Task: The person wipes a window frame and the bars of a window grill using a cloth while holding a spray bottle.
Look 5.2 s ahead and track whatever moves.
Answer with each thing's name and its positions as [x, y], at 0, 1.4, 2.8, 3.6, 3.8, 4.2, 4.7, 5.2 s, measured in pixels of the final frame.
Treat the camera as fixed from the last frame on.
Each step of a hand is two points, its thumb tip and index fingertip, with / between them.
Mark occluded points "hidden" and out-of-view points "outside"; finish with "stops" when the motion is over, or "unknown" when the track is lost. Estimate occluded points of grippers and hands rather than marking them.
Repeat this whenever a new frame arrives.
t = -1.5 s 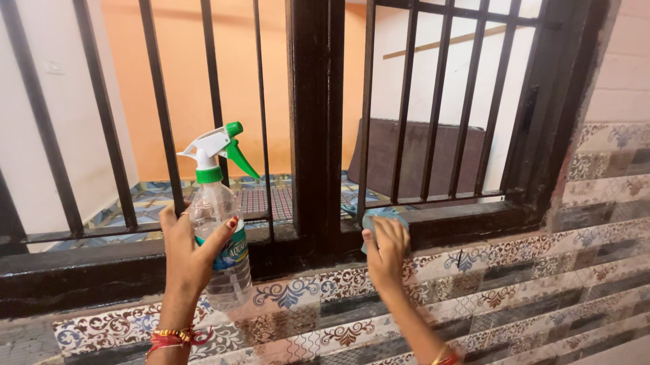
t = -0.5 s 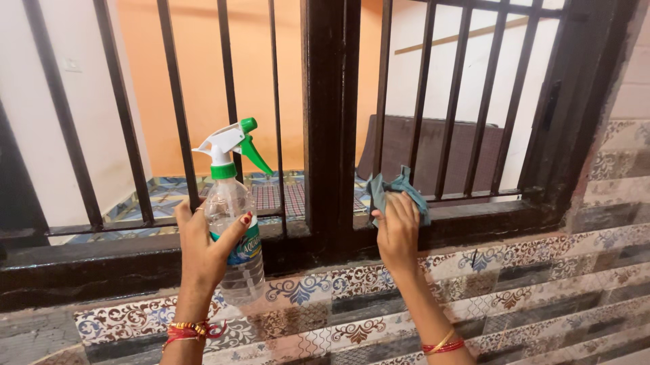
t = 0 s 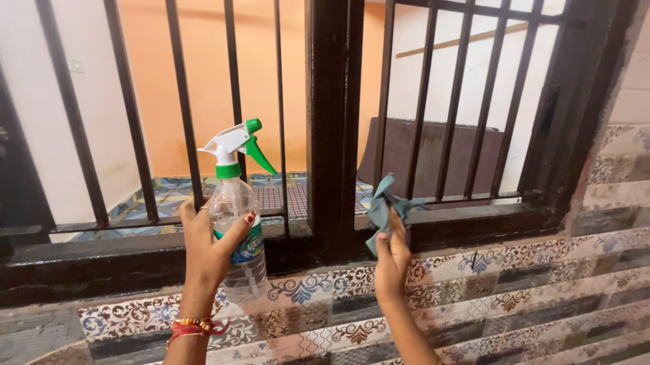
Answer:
blue-grey cleaning cloth: [390, 211] [320, 211] [330, 84] [330, 181] [329, 206] [328, 216] [273, 49] [286, 118]
right hand: [382, 231]/[382, 211] [289, 233]/[296, 227] [308, 118]/[302, 71] [297, 208]/[308, 208] [295, 233]/[304, 230] [306, 242]/[299, 221] [263, 66]/[295, 12] [294, 151]/[296, 133]

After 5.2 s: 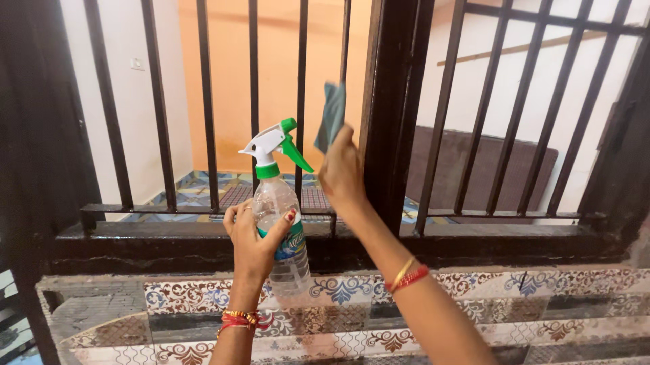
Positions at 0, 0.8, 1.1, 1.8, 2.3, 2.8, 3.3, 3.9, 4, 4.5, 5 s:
blue-grey cleaning cloth: [331, 118] [330, 196] [321, 202] [327, 243] [356, 259] [377, 230] [374, 131] [392, 41] [392, 56] [384, 137] [373, 204]
right hand: [336, 151]/[340, 133] [338, 223]/[337, 194] [338, 233]/[330, 201] [349, 257]/[332, 231] [379, 261]/[357, 253] [366, 262]/[380, 225] [353, 165]/[372, 121] [360, 65]/[410, 14] [362, 82]/[412, 33] [356, 155]/[405, 124] [348, 233]/[385, 189]

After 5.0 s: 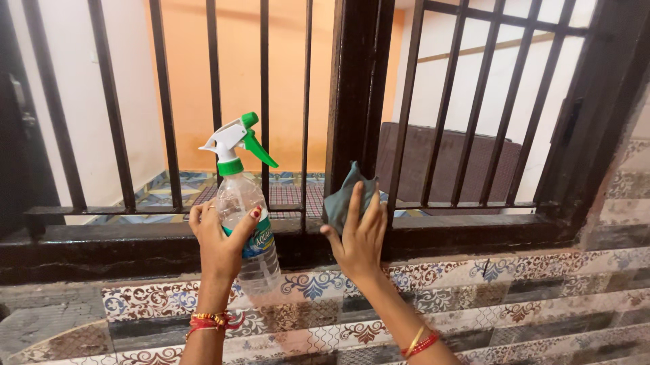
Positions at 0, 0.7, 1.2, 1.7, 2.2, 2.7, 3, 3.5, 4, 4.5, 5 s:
clear spray bottle with green and white trigger: [244, 206] [245, 208] [246, 206] [247, 206] [249, 207] [248, 209] [246, 209] [250, 210] [247, 210] [222, 212] [131, 211]
blue-grey cleaning cloth: [348, 200] [345, 150] [353, 39] [340, 118] [335, 200] [327, 223] [319, 151] [304, 114] [300, 174] [308, 175] [310, 178]
left hand: [257, 213]/[242, 202] [260, 216]/[244, 206] [261, 216]/[246, 203] [262, 214]/[247, 203] [263, 214]/[250, 205] [262, 216]/[247, 205] [260, 216]/[245, 205] [263, 216]/[248, 205] [262, 217]/[247, 204] [241, 219]/[207, 199] [145, 215]/[128, 198]
right hand: [324, 229]/[360, 185] [325, 181]/[323, 153] [333, 60]/[335, 29] [325, 147]/[328, 143] [318, 230]/[322, 214] [341, 247]/[322, 228] [308, 178]/[330, 133] [306, 128]/[310, 120] [302, 190]/[308, 178] [308, 193]/[314, 179] [310, 196]/[315, 181]

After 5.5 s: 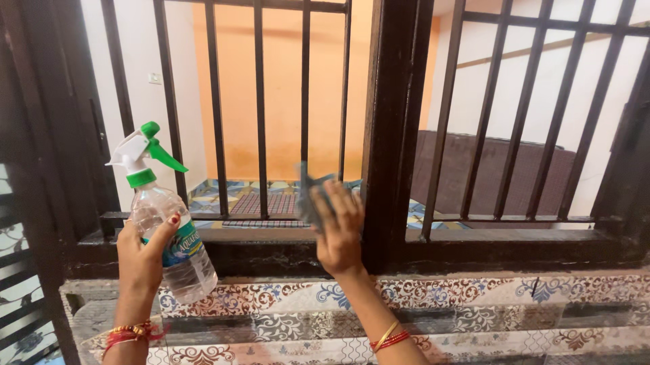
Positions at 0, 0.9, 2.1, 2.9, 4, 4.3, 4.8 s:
clear spray bottle with green and white trigger: [162, 215] [161, 211] [172, 216] [186, 214] stops
blue-grey cleaning cloth: [320, 198] [262, 237] [280, 242] [278, 241] [286, 59] [287, 86] [290, 174]
left hand: [172, 218]/[170, 208] [171, 215]/[169, 205] [191, 220]/[168, 211] [214, 230]/[174, 211] [209, 229]/[172, 212] stops
right hand: [313, 215]/[318, 187] [243, 255]/[244, 233] [279, 260]/[268, 236] [279, 256]/[267, 234] [287, 67]/[271, 44] [280, 102]/[273, 86] [288, 199]/[283, 201]

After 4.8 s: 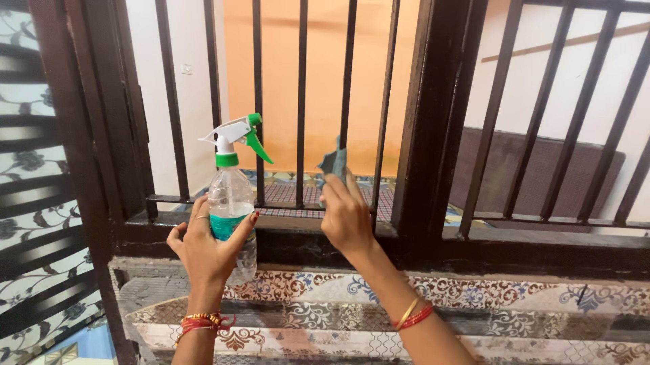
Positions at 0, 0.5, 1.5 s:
blue-grey cleaning cloth: [335, 166] [329, 193] [347, 254]
right hand: [332, 191]/[326, 193] [332, 210]/[329, 217] [357, 276]/[350, 263]

